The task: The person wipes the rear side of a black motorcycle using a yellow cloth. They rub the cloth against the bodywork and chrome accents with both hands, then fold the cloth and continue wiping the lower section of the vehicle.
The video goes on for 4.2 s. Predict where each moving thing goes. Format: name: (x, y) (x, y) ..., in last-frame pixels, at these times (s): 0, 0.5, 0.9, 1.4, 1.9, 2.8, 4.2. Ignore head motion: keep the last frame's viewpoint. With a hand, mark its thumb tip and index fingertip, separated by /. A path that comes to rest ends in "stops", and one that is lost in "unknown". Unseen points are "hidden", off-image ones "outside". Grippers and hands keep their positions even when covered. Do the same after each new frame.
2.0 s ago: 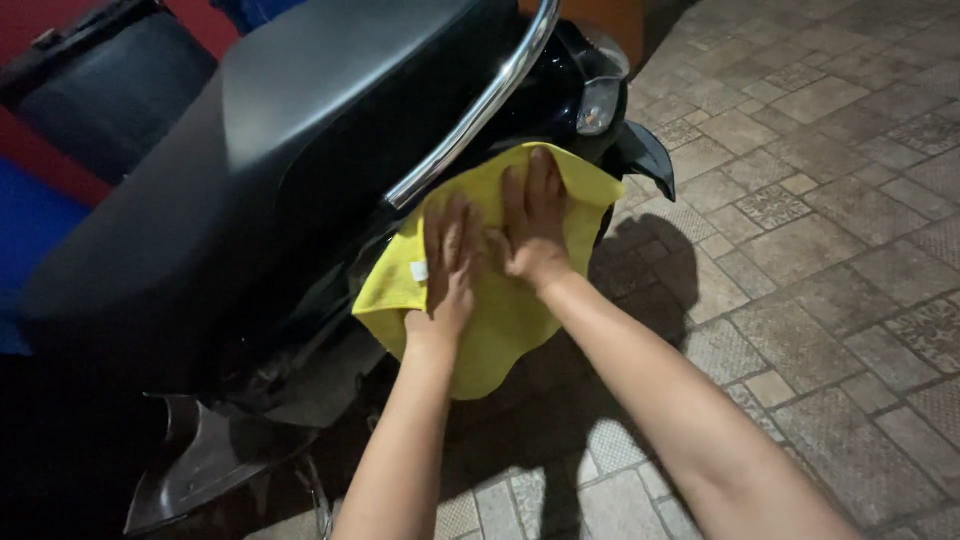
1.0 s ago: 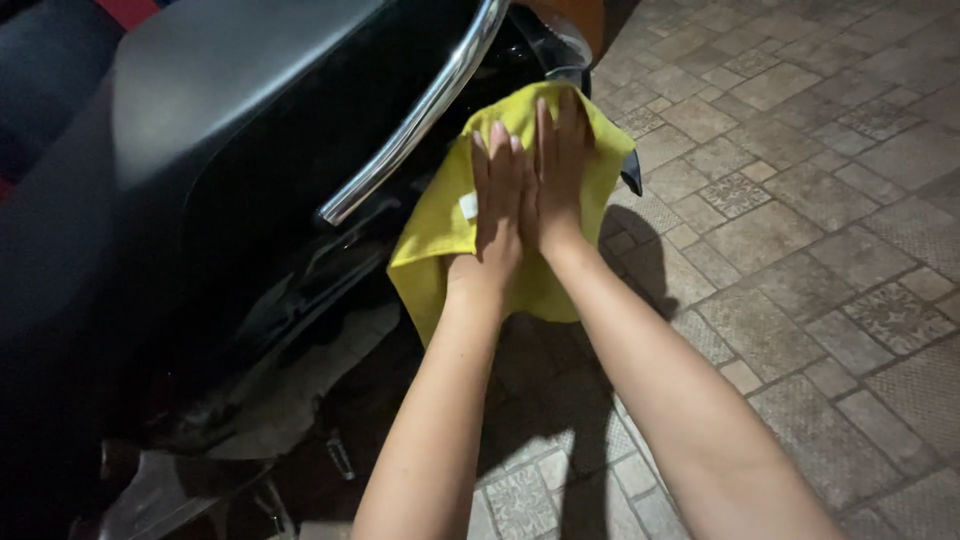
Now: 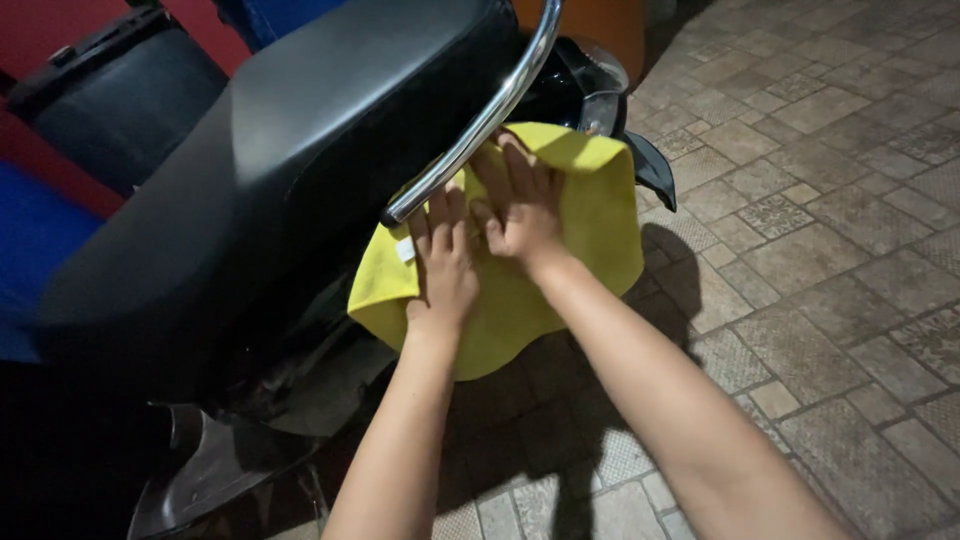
yellow microfiber cloth: (499, 249) (535, 223) (515, 273) (469, 304) (524, 260) (427, 328) (487, 282)
left hand: (470, 237)/(460, 197) (535, 202)/(524, 156) (503, 256)/(515, 207) (456, 304)/(438, 249) (523, 253)/(522, 209) (418, 319)/(397, 276) (490, 271)/(491, 224)
right hand: (470, 208)/(472, 150) (539, 173)/(555, 122) (519, 234)/(555, 166) (475, 272)/(474, 208) (526, 189)/(526, 140) (422, 304)/(408, 249) (487, 246)/(505, 188)

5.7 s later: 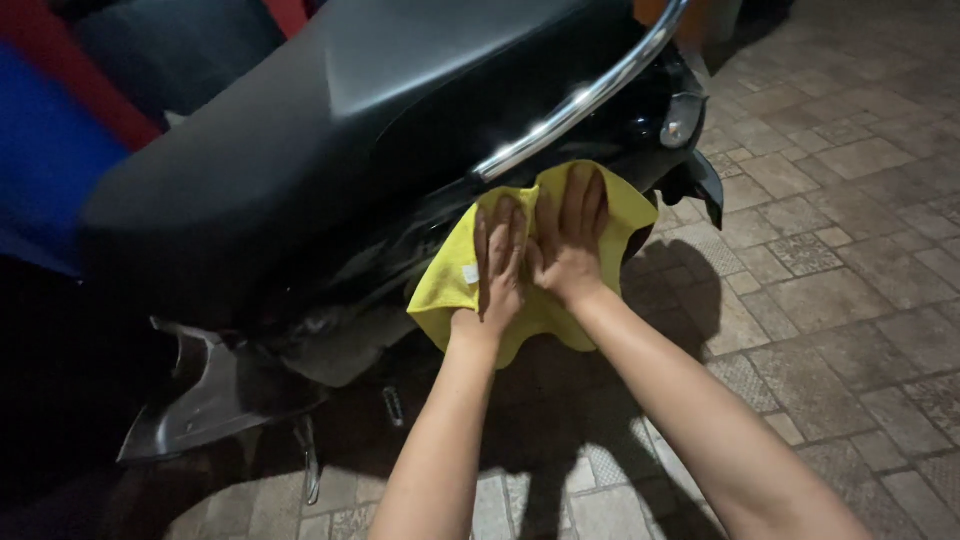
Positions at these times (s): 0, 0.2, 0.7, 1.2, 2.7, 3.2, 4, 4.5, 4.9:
yellow microfiber cloth: (530, 261) (496, 289) (413, 317) (434, 279) (350, 345) (352, 325) (372, 360) (332, 358) (336, 326)
left hand: (513, 252)/(522, 209) (474, 284)/(474, 245) (381, 317)/(349, 284) (405, 274)/(363, 227) (310, 343)/(252, 312) (329, 321)/(275, 281) (354, 346)/(312, 326) (287, 368)/(226, 340) (297, 327)/(249, 286)
right hand: (521, 239)/(539, 186) (485, 270)/(490, 219) (380, 302)/(363, 256) (400, 258)/(398, 201) (304, 328)/(275, 285) (342, 295)/(328, 242) (367, 339)/(346, 302) (299, 355)/(254, 319) (323, 310)/(289, 261)

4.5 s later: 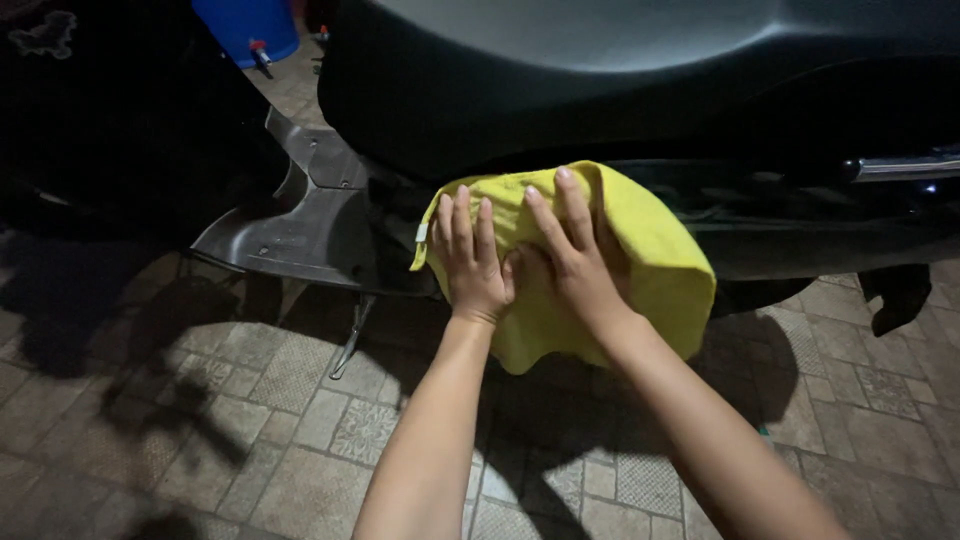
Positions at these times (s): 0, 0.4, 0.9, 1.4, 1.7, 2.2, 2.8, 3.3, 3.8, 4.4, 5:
yellow microfiber cloth: (567, 267) (598, 240) (614, 258) (555, 273) (541, 271) (563, 246) (642, 225) (647, 249) (618, 264) (708, 232) (812, 230)
left hand: (517, 254)/(488, 200) (563, 222)/(551, 162) (596, 239)/(614, 204) (539, 257)/(521, 214) (502, 247)/(477, 204) (508, 234)/(476, 179) (625, 208)/(610, 147) (648, 236)/(664, 197) (608, 248)/(616, 210) (693, 214)/(711, 155) (801, 212)/(830, 162)
right hand: (520, 247)/(528, 194) (577, 219)/(595, 158) (613, 233)/(642, 181) (549, 256)/(564, 213) (510, 255)/(515, 200) (510, 224)/(518, 169) (627, 207)/(662, 143) (653, 233)/(696, 186) (606, 249)/(653, 199) (694, 210)/(748, 149) (814, 201)/(885, 138)

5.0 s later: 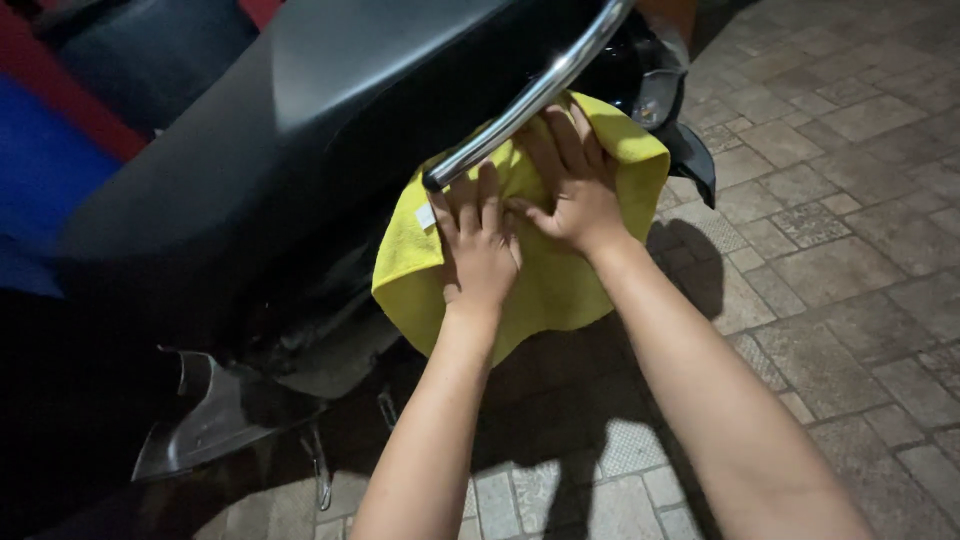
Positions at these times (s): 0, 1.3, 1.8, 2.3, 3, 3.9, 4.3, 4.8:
yellow microfiber cloth: (521, 228) (529, 262) (505, 253) (537, 228) (579, 213) (501, 241) (533, 221) (569, 206)
left hand: (508, 214)/(492, 168) (520, 245)/(532, 198) (491, 249)/(471, 192) (531, 213)/(514, 162) (589, 202)/(585, 147) (495, 232)/(480, 183) (512, 205)/(499, 164) (579, 178)/(562, 134)
right hand: (504, 206)/(520, 125) (540, 231)/(592, 167) (498, 233)/(511, 163) (525, 200)/(543, 127) (598, 177)/(638, 124) (490, 218)/(519, 156) (521, 188)/(533, 131) (579, 161)/(605, 110)

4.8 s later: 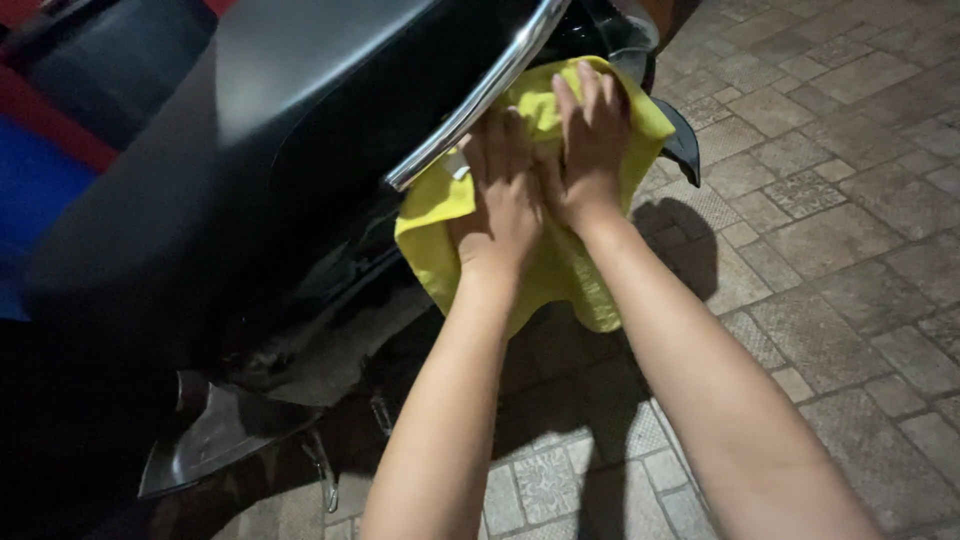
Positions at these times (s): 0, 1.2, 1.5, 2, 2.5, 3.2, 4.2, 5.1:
yellow microfiber cloth: (531, 198) (469, 249) (498, 224) (529, 201) (534, 216) (423, 281) (509, 217) (526, 207)
left hand: (537, 165)/(511, 114) (461, 240)/(437, 185) (474, 213)/(447, 163) (524, 178)/(507, 126) (547, 211)/(545, 153) (402, 281)/(376, 224) (471, 234)/(457, 179) (511, 204)/(522, 143)
right hand: (539, 143)/(562, 79) (451, 232)/(466, 155) (474, 198)/(480, 109) (536, 148)/(549, 86) (577, 157)/(617, 113) (408, 263)/(417, 188) (482, 181)/(490, 98) (541, 166)/(580, 99)

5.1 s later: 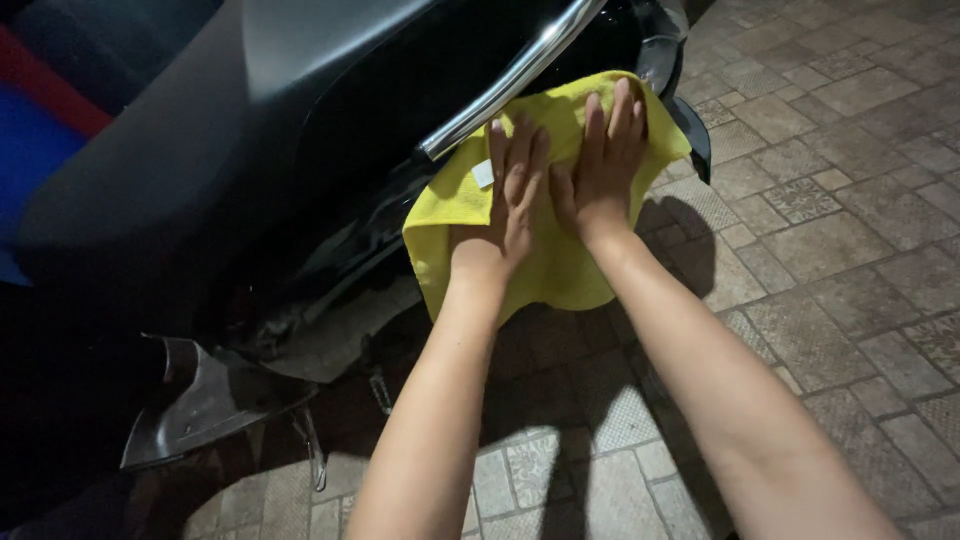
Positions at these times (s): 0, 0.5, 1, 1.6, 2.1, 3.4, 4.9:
yellow microfiber cloth: (540, 198) (489, 237) (428, 262) (351, 299) (323, 306) (288, 339) (292, 290)
left hand: (526, 195)/(541, 137) (459, 225)/(480, 174) (419, 265)/(405, 211) (340, 300)/(293, 253) (311, 309)/(258, 274) (255, 355)/(178, 355) (276, 289)/(210, 259)
right hand: (558, 160)/(599, 100) (494, 205)/(534, 134) (426, 245)/(451, 166) (349, 273)/(349, 209) (315, 288)/(297, 226) (255, 340)/(187, 298) (283, 269)/(258, 208)

